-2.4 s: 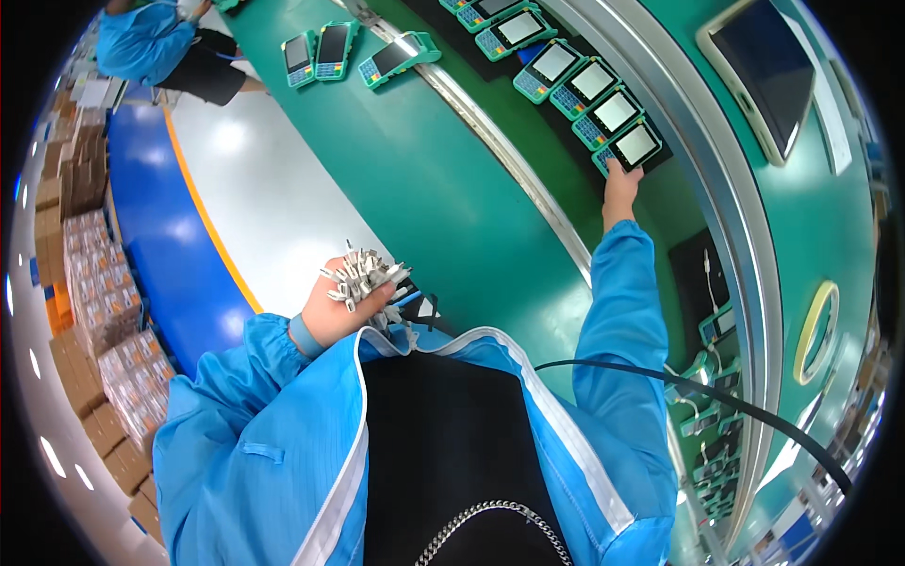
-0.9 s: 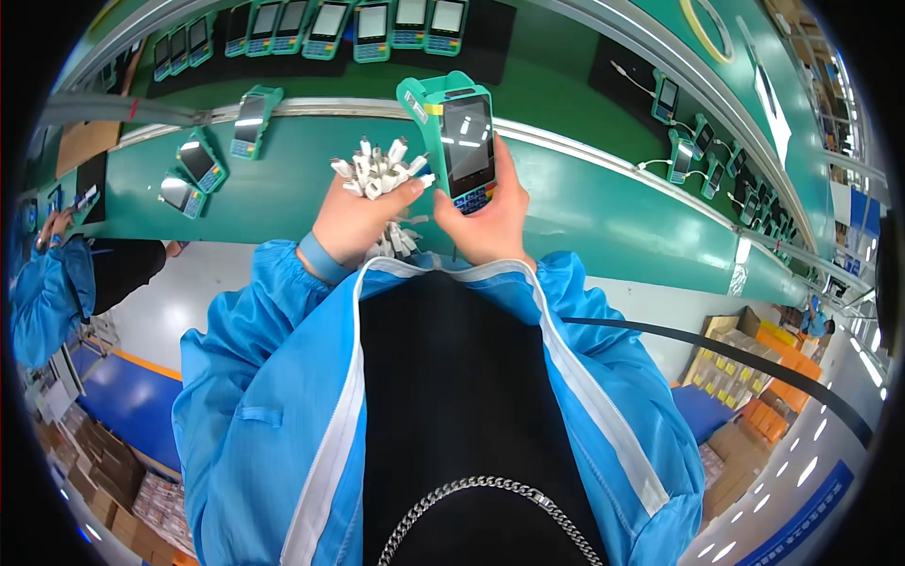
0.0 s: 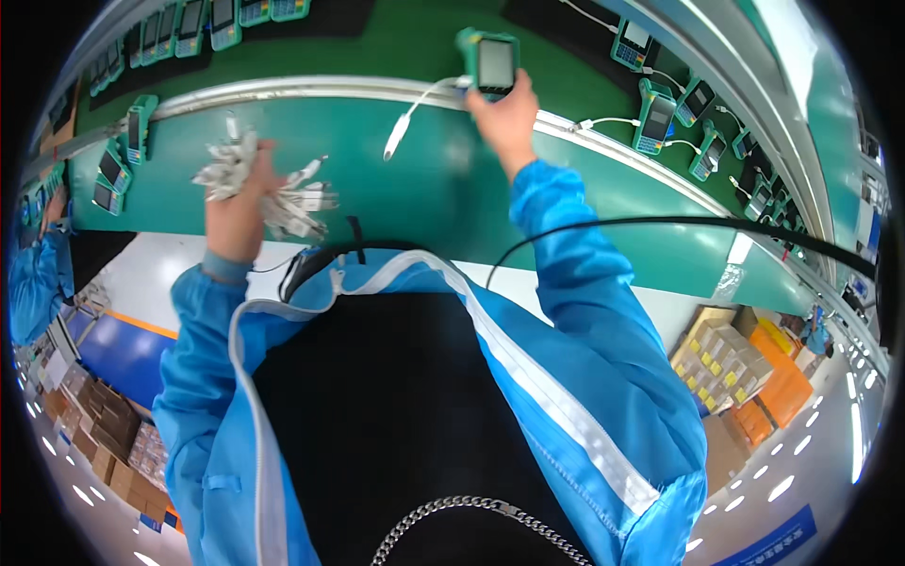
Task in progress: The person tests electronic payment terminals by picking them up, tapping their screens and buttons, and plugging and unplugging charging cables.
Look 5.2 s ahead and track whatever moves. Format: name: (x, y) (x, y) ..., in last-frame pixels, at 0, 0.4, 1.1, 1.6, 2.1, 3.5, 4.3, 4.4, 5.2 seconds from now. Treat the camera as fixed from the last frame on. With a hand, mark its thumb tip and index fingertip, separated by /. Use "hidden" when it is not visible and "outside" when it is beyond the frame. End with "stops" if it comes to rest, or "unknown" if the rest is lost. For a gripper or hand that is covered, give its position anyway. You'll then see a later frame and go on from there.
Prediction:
bundle of white cables: (262, 184) (246, 241) (186, 277) (119, 304) (114, 227) (215, 244) (150, 289) (138, 288) (118, 212)
green payment terminal: (491, 65) (541, 69) stops
green payment terminal: (290, 7) hidden hidden outside (102, 217) outside stops
green payment terminal: (254, 10) (254, 10) (254, 10) (254, 10) (254, 10) (254, 10) outside outside (94, 213)
short white cable: (420, 102) (477, 80) stops
left hand: (267, 166)/(270, 152) (235, 218)/(236, 203) (177, 267)/(183, 253) (122, 298)/(120, 288) (118, 236)/(124, 225) (216, 226)/(216, 217) (152, 273)/(153, 267) (141, 275)/(141, 271) (122, 221)/(128, 206)
right hand: (471, 93)/(511, 69) (611, 63)/(641, 57) (376, 17)/outside (304, 22)/outside (133, 241)/(140, 183) (544, 126)/(574, 110) (309, 13)/outside (318, 4)/outside (137, 230)/(146, 171)

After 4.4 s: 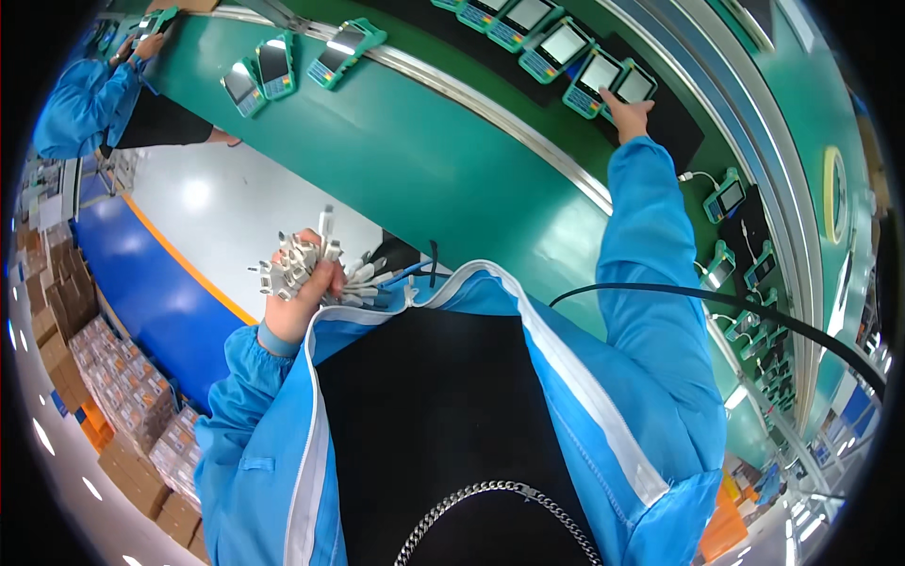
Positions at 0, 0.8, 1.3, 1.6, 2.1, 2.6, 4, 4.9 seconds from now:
bundle of white cables: (311, 269) (358, 146) (512, 214) (514, 228) (491, 280) (470, 288) (333, 109) (467, 217)
green payment terminal: (632, 88) (414, 140) (584, 237) (630, 239) (689, 226) stops
green payment terminal: (594, 81) (594, 81) (594, 81) (594, 81) hidden hidden (409, 95) (671, 157)
short white cable: hidden hidden hidden (561, 237) (654, 194) stops
left hand: (332, 258)/(327, 249) (378, 174)/(391, 156) (525, 238)/(520, 212) (538, 208)/(536, 207) (492, 246)/(497, 231) (460, 278)/(459, 248) (356, 122)/(360, 121) (479, 206)/(480, 180)
right hand: (605, 91)/(652, 107) (388, 202)/(481, 152) (529, 265)/(602, 230) (597, 270)/(635, 231) (704, 211)/(712, 213) (703, 200)/(710, 196) (374, 151)/(456, 109) (655, 150)/(678, 160)

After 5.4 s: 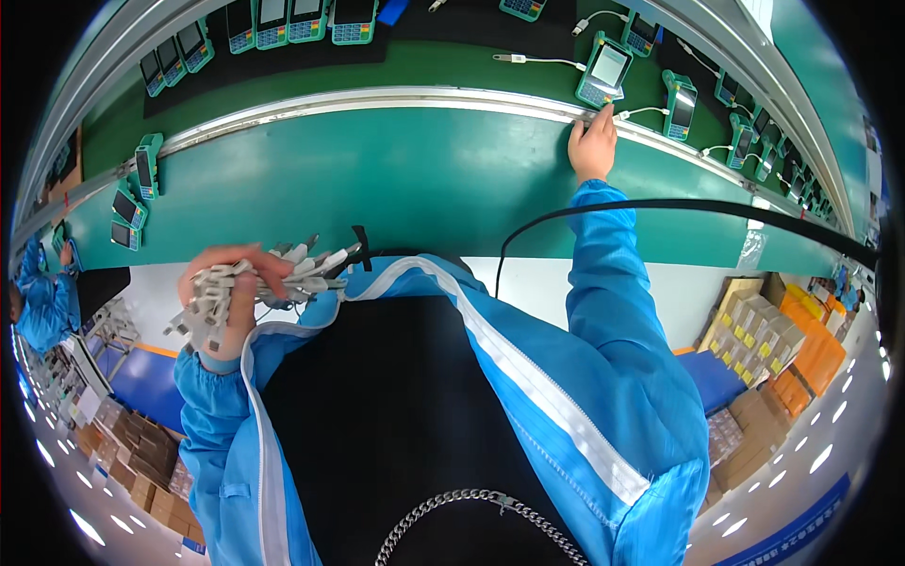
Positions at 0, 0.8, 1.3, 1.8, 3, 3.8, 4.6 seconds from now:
bundle of white cables: (247, 287) (169, 343) (122, 313) (131, 318) (148, 284) (169, 239) (219, 247)
green payment terminal: (353, 20) (356, 17) (198, 157) (144, 197) stops
green payment terminal: (307, 18) (307, 18) (307, 18) (307, 18) outside (191, 184) (367, 137)
green payment terminal: (240, 25) (240, 25) (240, 25) (255, 12) (168, 173) stops
left hand: (248, 287)/(246, 251) (176, 328)/(162, 305) (127, 306)/(121, 298) (135, 305)/(132, 303) (151, 273)/(153, 272) (180, 230)/(188, 229) (236, 239)/(238, 241)
right hand: (578, 123)/(611, 108) (372, 15)/(401, 14) (245, 139)/(264, 123) (274, 30)/outside (368, 25)/(416, 8) (217, 220)/(228, 155) (376, 165)/(412, 119)

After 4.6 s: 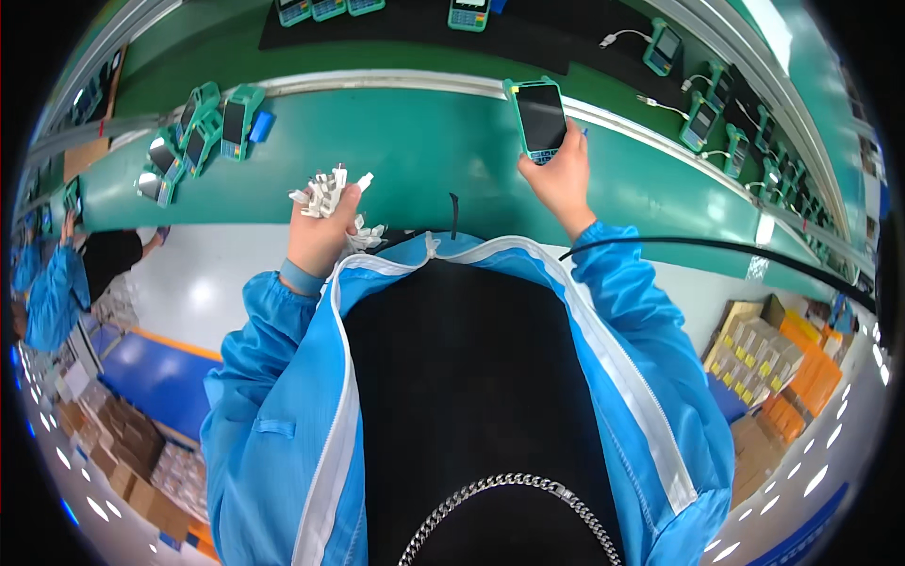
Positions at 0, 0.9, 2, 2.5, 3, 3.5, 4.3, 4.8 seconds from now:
bundle of white cables: (330, 198) (235, 289) (386, 144) (410, 194) (344, 225) (209, 228) (249, 134) (341, 131)
green payment terminal: (539, 120) (241, 189) stops
green payment terminal: (470, 11) outside (591, 95) (639, 92) stops
green payment terminal: outside outside outside outside outside outside (290, 100) (455, 65)
short white cable: hidden hidden (519, 102) (583, 85) stops
left hand: (359, 192)/(357, 196) (247, 271)/(251, 273) (394, 118)/(391, 98) (418, 166)/(399, 150) (354, 198)/(344, 186) (220, 212)/(221, 208) (269, 131)/(267, 141) (339, 107)/(342, 108)
right hand: (526, 153)/(570, 118) (472, 20)/(507, 17) (575, 117)/(602, 107) (655, 82)/(664, 82) (551, 19)/(565, 2) (413, 15)/(452, 2) (303, 153)/(334, 89) (464, 108)/(485, 63)

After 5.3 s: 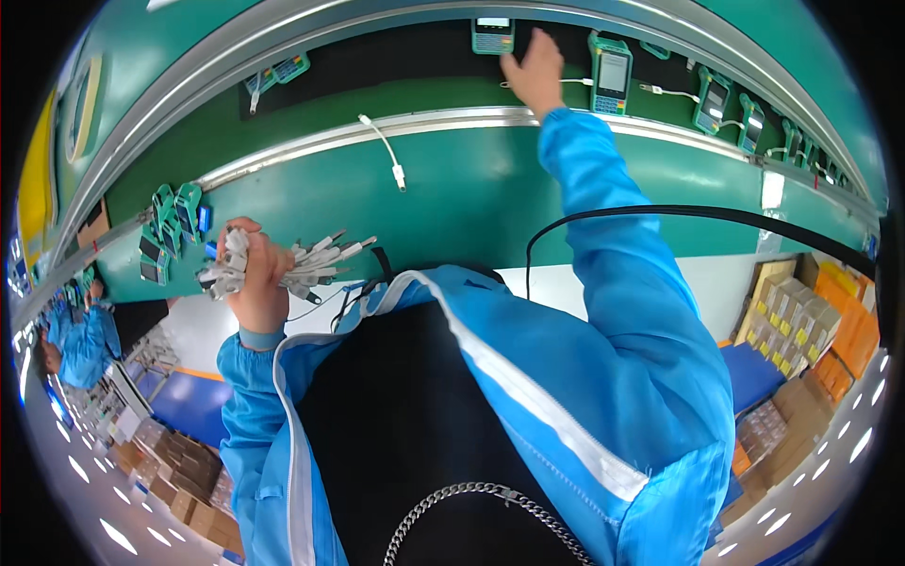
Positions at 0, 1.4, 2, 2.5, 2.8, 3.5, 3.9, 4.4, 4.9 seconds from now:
bundle of white cables: (269, 263) (376, 269) (372, 299) (255, 328) (214, 293) (226, 255) (238, 261) (258, 273) (197, 262)
green payment terminal: (492, 34) (492, 34) (492, 34) (473, 17) (253, 201) (280, 206) (524, 21) (542, 25) (542, 25)
short white cable: (386, 149) (386, 149) (386, 149) (386, 149) (386, 149) (386, 149) (386, 149) (323, 152) (231, 249)
short white cable: hidden hidden hidden hidden hidden (265, 258) (465, 41) (495, 36) (495, 36)
left hand: (254, 234)/(255, 231) (387, 250)/(371, 227) (386, 281)/(375, 264) (262, 310)/(258, 306) (224, 286)/(223, 281) (228, 236)/(236, 235) (225, 240)/(231, 236) (262, 256)/(266, 254) (195, 255)/(197, 251)
right hand: (506, 54)/(540, 31) (645, 66)/(664, 55) (597, 34)/(613, 23) (455, 50)/(492, 26) (259, 245)/(263, 187) (287, 249)/(296, 184) (490, 40)/(522, 31) (344, 161)/(343, 153) (236, 233)/(234, 229)

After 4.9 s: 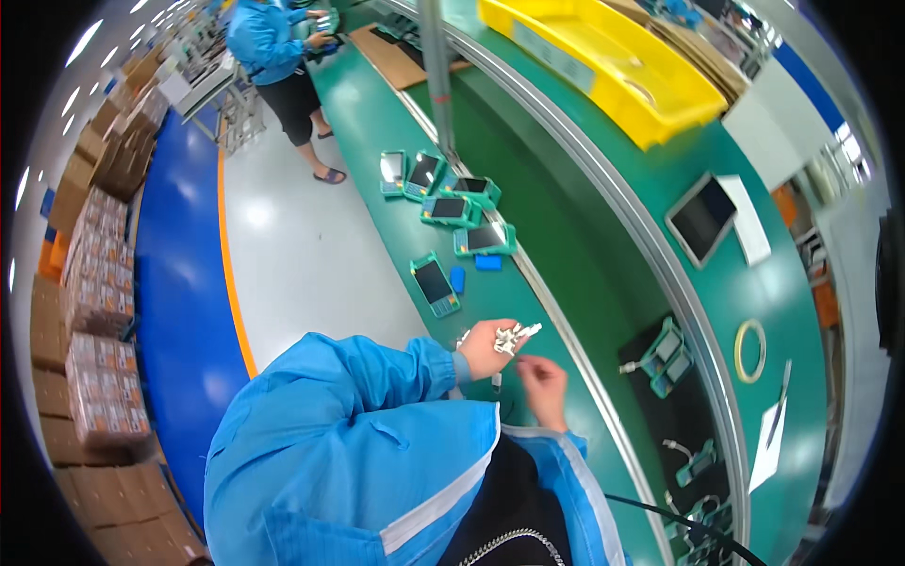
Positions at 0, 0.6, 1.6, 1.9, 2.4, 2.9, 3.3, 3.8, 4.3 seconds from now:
bundle of white cables: (509, 340) (496, 352) (524, 386) (491, 373) (488, 327) (496, 338) (520, 355) (532, 428) (543, 439)
green payment terminal: (673, 371) (673, 371) (679, 383) (664, 352) (551, 334) (536, 355) (600, 416) (665, 443) (665, 443)
short white cable: (512, 362) (646, 344) hidden hidden hidden hidden hidden hidden hidden
short white cable: hidden hidden hidden hidden hidden hidden (536, 406) (642, 427) (642, 427)
left hand: (523, 341)/(522, 338) (514, 358)/(509, 352) (541, 378)/(537, 382) (509, 371)/(508, 358) (505, 340)/(507, 330) (503, 355)/(500, 343) (535, 363)/(537, 353) (546, 421)/(550, 403) (556, 434)/(557, 421)
right hand: (529, 365)/(531, 360) (637, 357)/(640, 370) (657, 377)/(687, 378) (636, 357)/(673, 362) (526, 357)/(575, 349) (499, 367)/(553, 375) (570, 429)/(609, 424) (673, 462)/(685, 474) (680, 481)/(688, 488)

